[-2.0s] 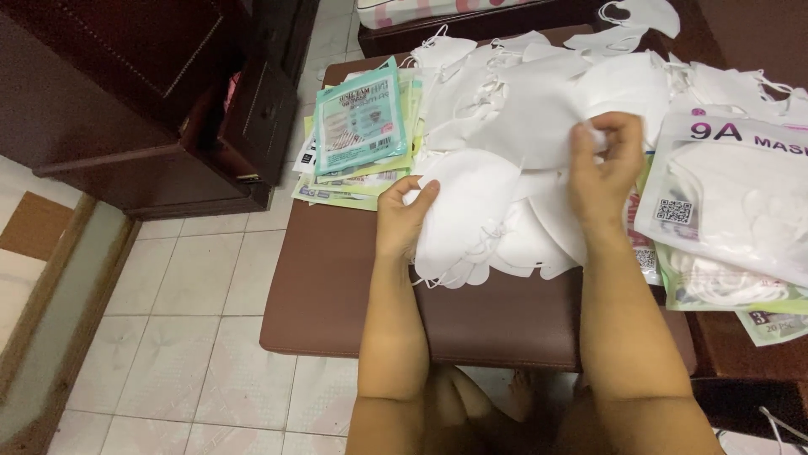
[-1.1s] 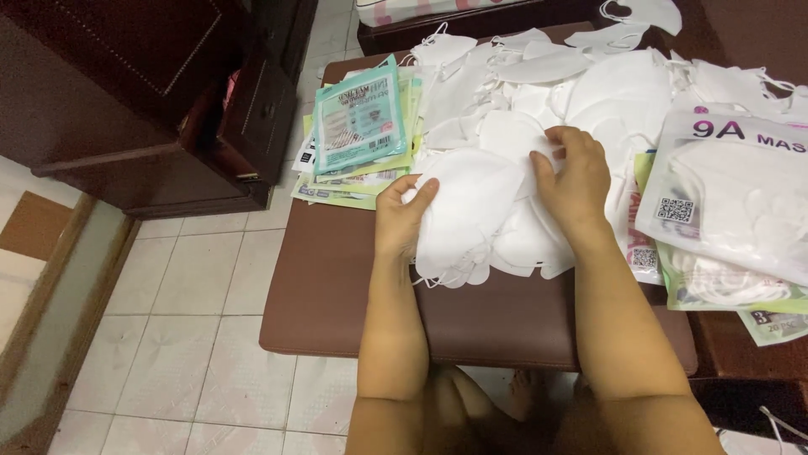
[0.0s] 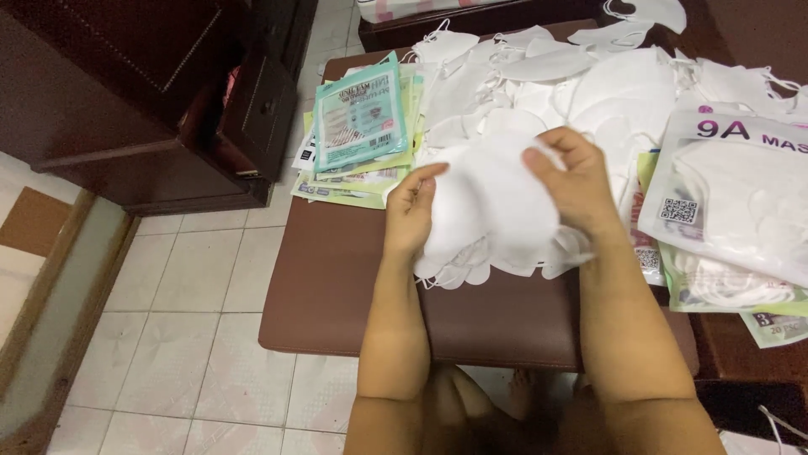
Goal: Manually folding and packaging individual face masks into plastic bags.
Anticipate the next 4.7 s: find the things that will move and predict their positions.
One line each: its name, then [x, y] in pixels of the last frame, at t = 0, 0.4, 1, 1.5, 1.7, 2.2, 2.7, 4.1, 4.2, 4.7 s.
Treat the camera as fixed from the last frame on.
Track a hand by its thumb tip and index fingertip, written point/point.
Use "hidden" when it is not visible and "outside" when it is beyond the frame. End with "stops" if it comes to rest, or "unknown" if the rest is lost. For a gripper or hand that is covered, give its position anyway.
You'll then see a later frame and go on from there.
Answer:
stack of white face masks: [461, 205] [472, 206] [435, 183] [436, 185] [472, 199] [391, 161] [389, 159] [436, 175] [443, 174] [450, 196]
white face mask: [508, 196] [475, 203] [435, 179] hidden hidden hidden hidden hidden hidden hidden
white face mask: hidden [517, 134] [514, 151] [508, 169] [474, 196] [391, 157] hidden hidden hidden hidden
white face mask: hidden hidden hidden hidden [537, 132] [529, 133] [477, 131] hidden hidden hidden
white face mask: hidden hidden hidden hidden hidden hidden hidden [469, 145] [454, 156] [450, 187]
left hand: [428, 182]/[434, 163] [454, 187]/[442, 157] [403, 176]/[407, 163] [402, 167]/[416, 166] [438, 185]/[438, 180] [367, 173]/[349, 157] [364, 172]/[359, 161] [419, 167]/[416, 157] [428, 169]/[419, 157] [432, 183]/[413, 150]
right hand: [531, 149]/[541, 145] [496, 170]/[502, 166] [540, 151]/[551, 139] [561, 135]/[564, 130] [501, 162]/[503, 155] [507, 161]/[507, 150] [519, 129]/[516, 124] [518, 136]/[525, 141] [494, 152]/[503, 155] [466, 170]/[470, 130]

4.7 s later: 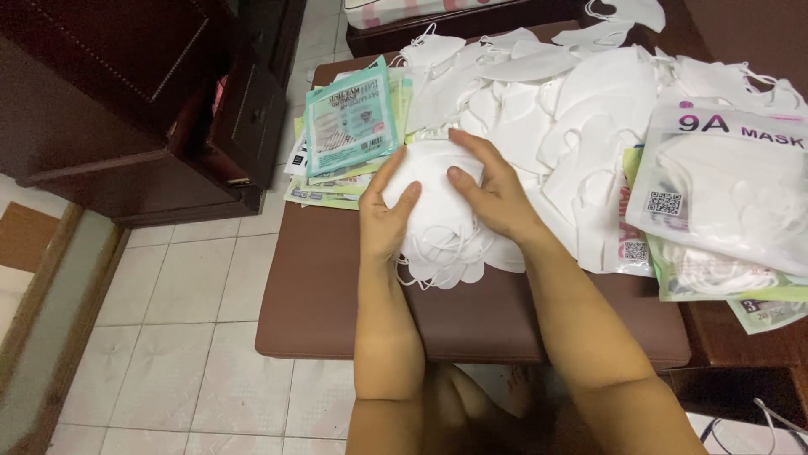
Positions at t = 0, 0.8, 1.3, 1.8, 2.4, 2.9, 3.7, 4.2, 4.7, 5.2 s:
stack of white face masks: [438, 196] [373, 171] [421, 185] [365, 176] [368, 174] [373, 177] [363, 174] [363, 173] [421, 183] [359, 172]
white face mask: hidden [456, 204] [446, 188] [363, 173] [367, 172] [370, 174] hidden hidden hidden hidden
white face mask: hidden hidden hidden [447, 208] [450, 207] [480, 158] [363, 174] [363, 173] hidden hidden
white face mask: hidden hidden hidden hidden hidden hidden [447, 194] [451, 194] [428, 176] [359, 167]
left hand: [421, 183]/[400, 152] [347, 174]/[339, 165] [389, 176]/[399, 170] [342, 177]/[311, 160] [343, 179]/[343, 169] [352, 178]/[354, 164] [334, 174]/[321, 162] [334, 175]/[329, 164] [392, 170]/[390, 164] [348, 172]/[340, 160]
right hand: [453, 170]/[455, 130] [484, 175]/[487, 167] [489, 145]/[492, 138] [466, 202]/[473, 170] [475, 192]/[481, 185] [532, 129]/[536, 128] [455, 200]/[466, 160] [468, 173]/[474, 164] [467, 154]/[465, 153] [451, 206]/[454, 187]

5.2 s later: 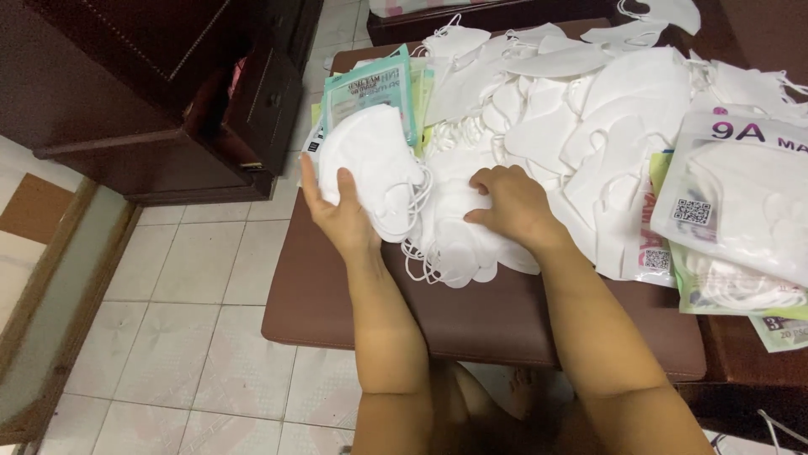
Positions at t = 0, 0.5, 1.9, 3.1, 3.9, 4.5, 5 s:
stack of white face masks: [372, 167] [405, 180] [389, 171] [429, 201] [454, 183] [443, 173] [434, 169]
white face mask: [462, 209] [492, 212] [390, 165] hidden hidden hidden hidden
white face mask: hidden hidden [476, 217] [427, 195] hidden hidden hidden
left hand: [362, 167]/[353, 155] [379, 174]/[380, 158] [357, 167]/[355, 153] [400, 174]/[382, 155] [462, 213]/[428, 159] [443, 183]/[422, 165] [406, 159]/[420, 151]
right hand: [465, 205]/[468, 185] [496, 200]/[496, 175] [486, 199]/[485, 178] [445, 194]/[454, 133] [473, 215]/[481, 170] [473, 198]/[483, 146] [487, 183]/[485, 143]

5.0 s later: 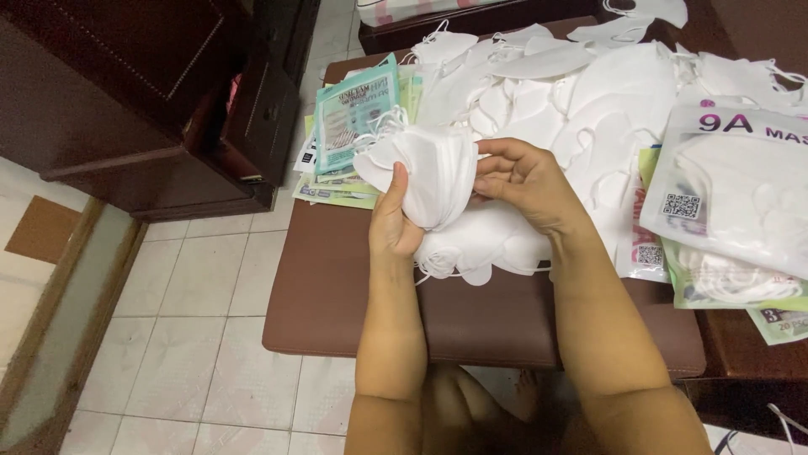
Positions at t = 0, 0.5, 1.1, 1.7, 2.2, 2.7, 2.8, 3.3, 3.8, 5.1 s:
right hand: [479, 187]/[476, 147] [475, 179]/[477, 134] [471, 173]/[472, 149] [470, 177]/[470, 147] [468, 176]/[474, 127] [466, 180]/[469, 133] [467, 181]/[467, 137] [459, 195]/[458, 167] [469, 170]/[458, 153] [462, 177]/[462, 148]

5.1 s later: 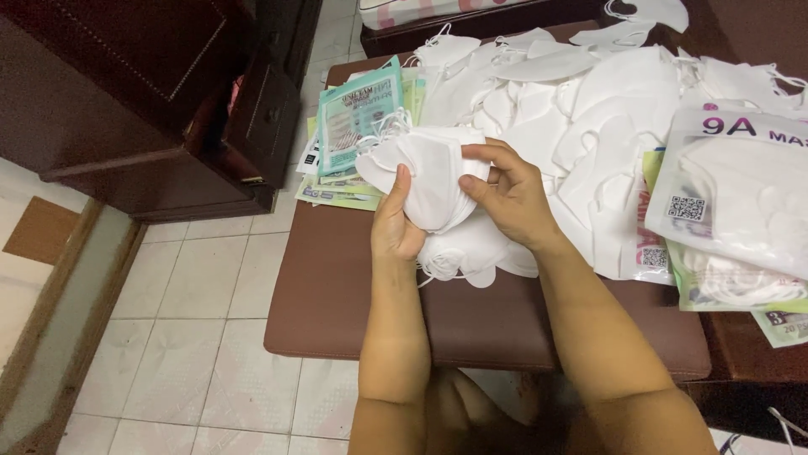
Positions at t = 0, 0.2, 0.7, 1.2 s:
stack of white face masks: [428, 176] [429, 175] [426, 174] [470, 175]
left hand: [401, 170]/[415, 160] [400, 170]/[413, 160] [400, 168]/[407, 157] [470, 209]/[448, 176]
right hand: [464, 180]/[464, 151] [463, 181]/[468, 134] [461, 180]/[471, 128] [504, 203]/[498, 168]

